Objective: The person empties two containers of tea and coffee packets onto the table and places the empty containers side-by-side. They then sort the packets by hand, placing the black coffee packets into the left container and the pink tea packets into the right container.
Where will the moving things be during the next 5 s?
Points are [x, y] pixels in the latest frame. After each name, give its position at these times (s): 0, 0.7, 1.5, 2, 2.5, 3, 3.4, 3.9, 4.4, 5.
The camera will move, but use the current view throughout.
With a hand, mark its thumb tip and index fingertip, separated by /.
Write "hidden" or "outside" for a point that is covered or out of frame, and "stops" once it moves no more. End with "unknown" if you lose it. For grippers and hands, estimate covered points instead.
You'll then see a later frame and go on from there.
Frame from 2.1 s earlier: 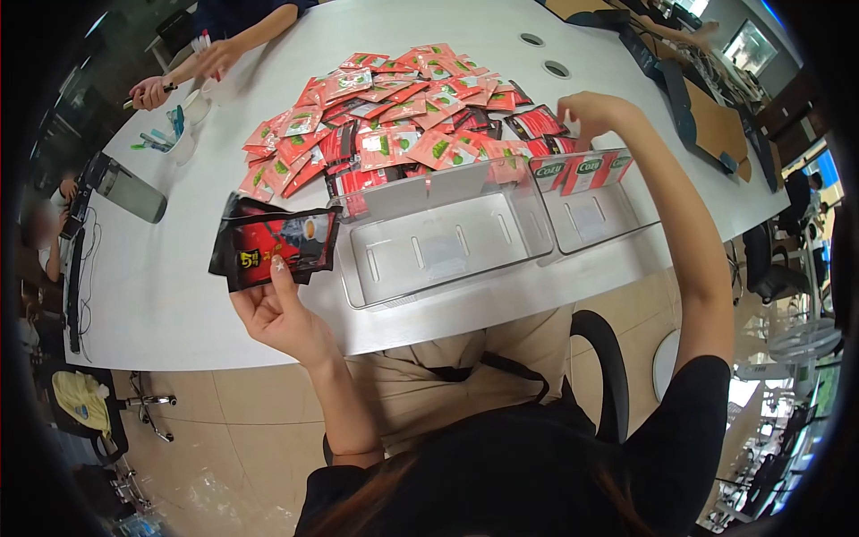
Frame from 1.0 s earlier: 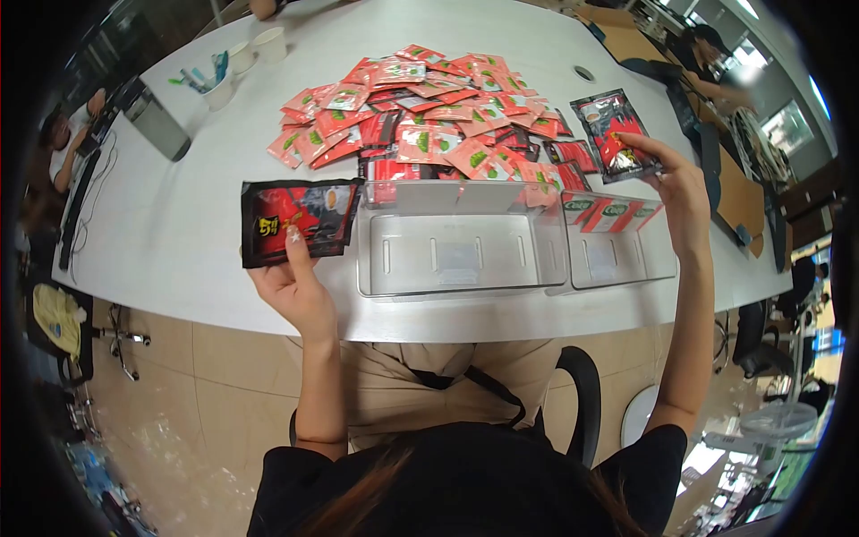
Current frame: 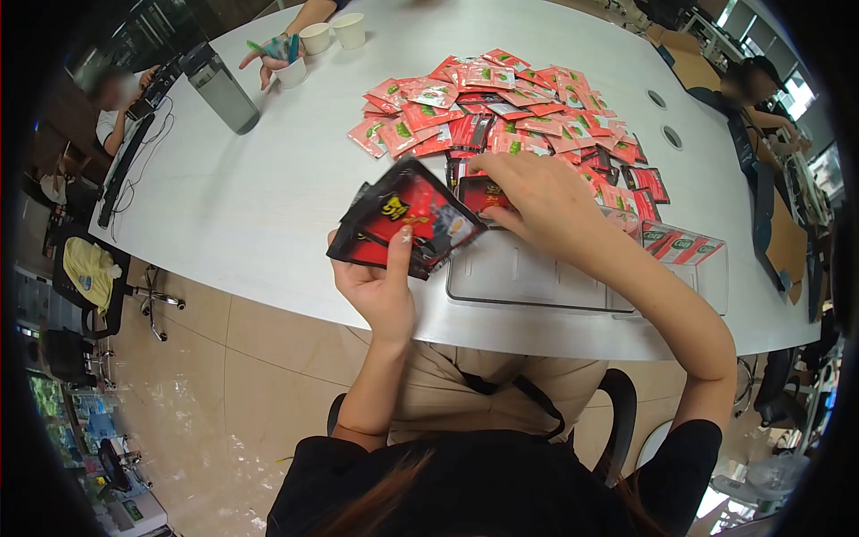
black G7 coffee packet: [416, 217] [485, 247] [608, 229] [596, 225] [596, 222] [607, 222] stops
black G7 coffee packet: [392, 239] [399, 255] [575, 235] [558, 219] [556, 215] [566, 218] [560, 214] stops
pink Cozy tea packet: hidden hidden hidden hidden hidden hidden hidden [553, 127] [558, 144] [561, 131]
left hand: [395, 232]/[359, 209] [421, 264]/[389, 242] [577, 246]/[595, 218] [559, 206]/[593, 182] [558, 216]/[575, 182] [566, 221]/[590, 175] [450, 259]/[449, 242] [455, 261]/[460, 245] [456, 265]/[461, 246] [461, 268]/[465, 251]
right hand: [493, 215]/[478, 170] [513, 238]/[508, 192] [611, 232]/[611, 190] [611, 232]/[609, 189] [610, 230]/[608, 188] [617, 236]/[618, 187] [637, 184]/[642, 166] [570, 144]/[548, 128] [565, 176]/[578, 149] [571, 149]/[576, 140]

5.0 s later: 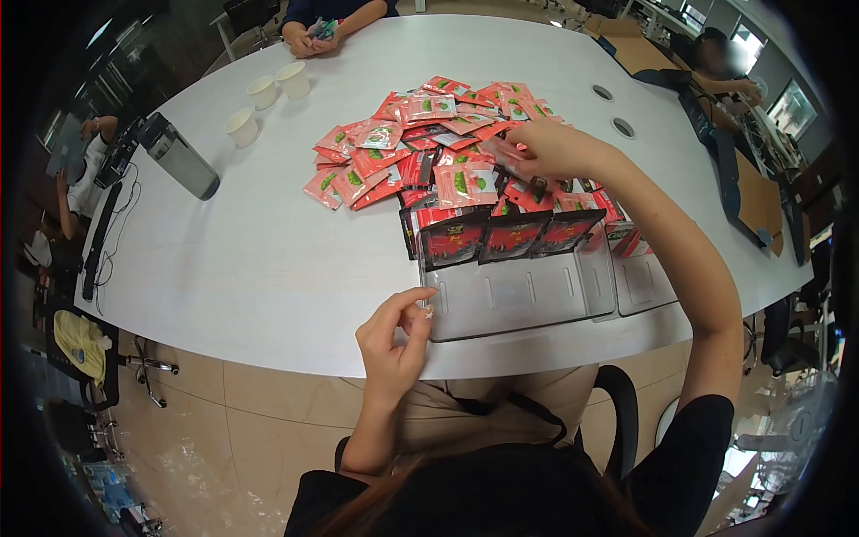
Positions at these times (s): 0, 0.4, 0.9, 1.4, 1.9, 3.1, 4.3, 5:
pink Cozy tea packet: [509, 156] [544, 154] [533, 316] [616, 335] [632, 327] [716, 282] [614, 246] [615, 243]
pink Cozy tea packet: [510, 153] [540, 149] [526, 322] [581, 361] [582, 364] [580, 343] [588, 372] [594, 372]
pink Cozy tea packet: [506, 150] [535, 136] [518, 331] [580, 368] [579, 367] [577, 344] [585, 367] [587, 370]
left hand: [426, 308]/[426, 291] [424, 308]/[425, 291] [486, 361]/[466, 349] [578, 351]/[584, 325] [579, 348]/[588, 331] [569, 335]/[577, 316] [575, 361]/[588, 339] [572, 364]/[588, 340]
right hand: [519, 167]/[523, 156] [546, 137]/[544, 126] [566, 311]/[532, 305] [589, 352]/[638, 317] [625, 322]/[641, 315] [726, 294]/[728, 284] [628, 267]/[630, 245] [626, 255]/[636, 206]

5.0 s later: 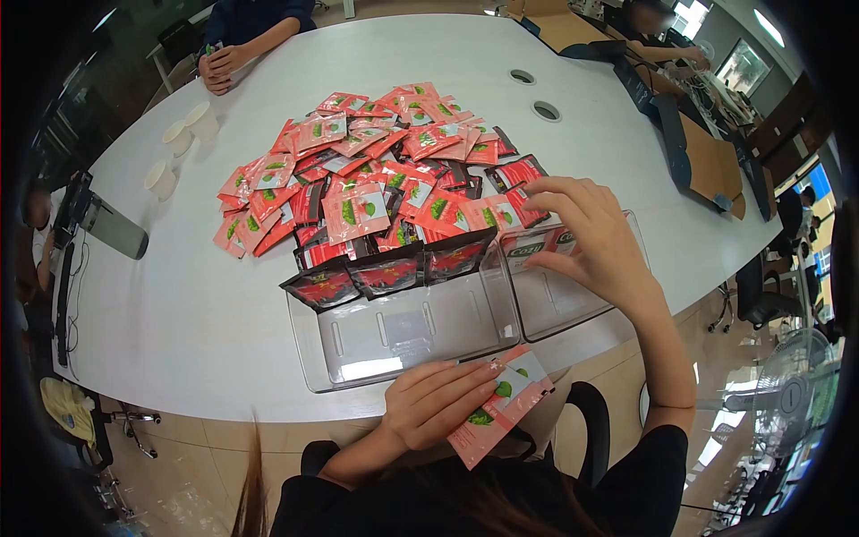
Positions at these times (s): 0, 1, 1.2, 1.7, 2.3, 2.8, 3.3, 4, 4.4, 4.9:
pink Cozy tea packet: [506, 407] [605, 250] [581, 255] [567, 246] stops
pink Cozy tea packet: [494, 408] [471, 409] [475, 408] [476, 410] [478, 411] [473, 409] [497, 407] [669, 247] [678, 231] [639, 253]
left hand: [478, 402]/[489, 378] [481, 408]/[468, 390] [482, 406]/[471, 387] [483, 405]/[473, 387] [485, 406]/[479, 387] [482, 426]/[472, 384] [499, 402]/[495, 378] unknown
right hand: [537, 267]/[538, 212] [620, 254]/[625, 239] [599, 258]/[600, 244] [588, 246]/[597, 232] [585, 240]/[595, 219] [586, 253]/[603, 230] [515, 402]/[521, 378] [679, 257]/[680, 242] [689, 242]/[698, 219] [655, 252]/[652, 235]

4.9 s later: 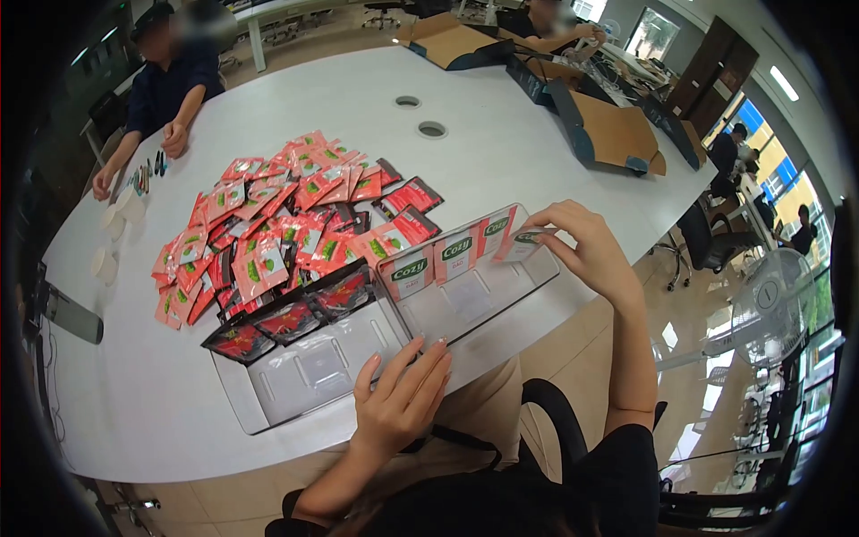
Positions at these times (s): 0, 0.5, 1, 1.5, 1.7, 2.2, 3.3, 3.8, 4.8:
pink Cozy tea packet: [523, 242] [493, 234] [491, 233] [481, 243] stops
right hand: [544, 236]/[534, 220] [514, 238]/[503, 201] [505, 236]/[486, 191] [434, 220]/[429, 198] [363, 205]/[349, 186] [336, 195]/[330, 188] [327, 205]/[319, 199] [344, 267]/[341, 235] [346, 257]/[342, 227]

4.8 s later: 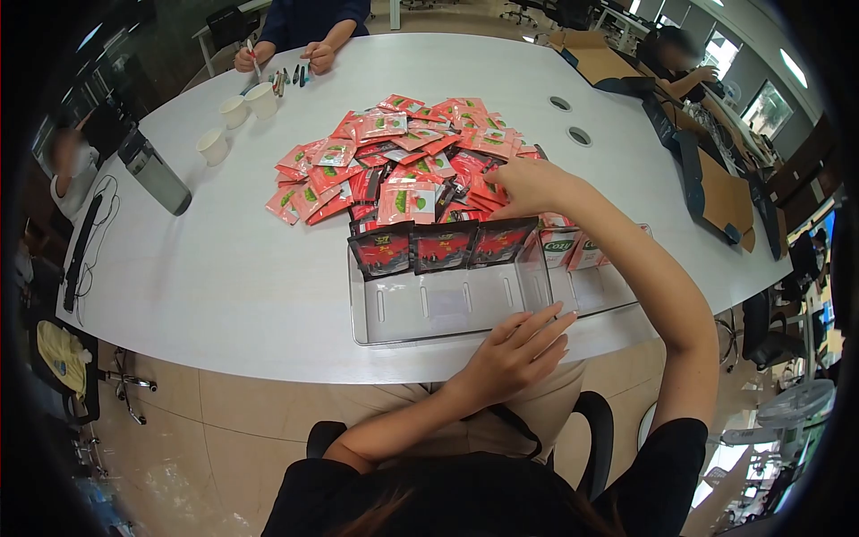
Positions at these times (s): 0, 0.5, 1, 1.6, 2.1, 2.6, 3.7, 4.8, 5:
red Cozy tea packet: hidden [493, 169] [571, 182] [575, 334] [588, 324] [563, 259] [559, 252] stops
red Cozy tea packet: hidden [494, 166] [567, 177] [564, 337] [546, 339] [555, 348] [534, 348] [592, 250] [591, 251]
red Cozy tea packet: hidden [495, 164] [566, 175] [561, 344] [536, 346] [529, 352] [515, 361] [517, 348] [520, 349]
right hand: [497, 216]/[499, 189] [504, 180]/[505, 168] [578, 193]/[574, 158] [581, 334]/[604, 301] [611, 311]/[620, 294] [571, 272]/[569, 254] [537, 356]/[534, 322] [601, 263]/[605, 218] [602, 263]/[605, 214]

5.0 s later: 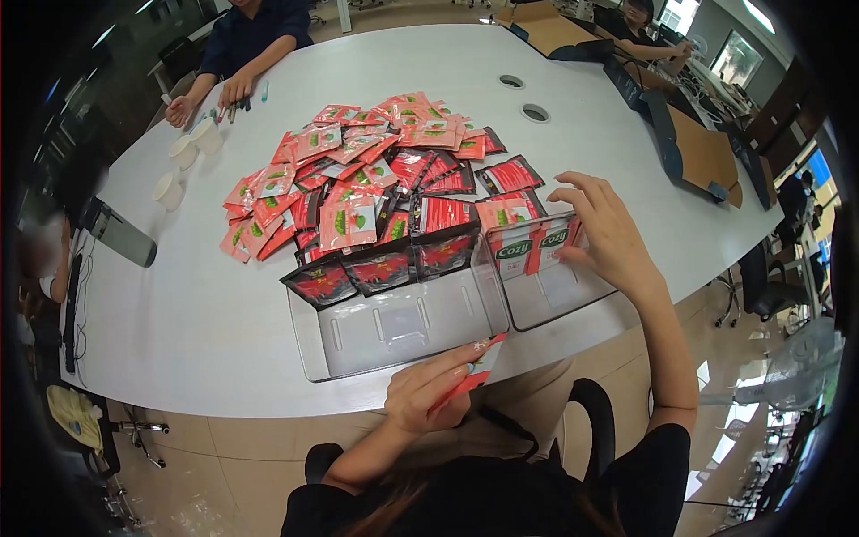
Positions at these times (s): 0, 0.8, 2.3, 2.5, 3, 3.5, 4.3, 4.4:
red Cozy tea packet: [471, 372] [483, 383] [594, 228] [591, 228] [582, 226] [555, 256] stops
bunch of black coffee packets: [438, 172] [438, 172] [438, 172] [438, 172] [438, 172] [438, 172] [420, 162] [423, 158]
left hand: [466, 374]/[459, 363] [491, 380]/[469, 368] [499, 365]/[511, 353] [499, 365]/[510, 352] [507, 362]/[516, 353] [515, 364]/[519, 355] stops
right hand: [568, 254]/[560, 202] [516, 376]/[507, 350] [610, 230]/[618, 216] [606, 230]/[615, 207] [603, 226]/[617, 202] [506, 183]/[486, 155] [433, 167]/[413, 159] [438, 163]/[419, 156]

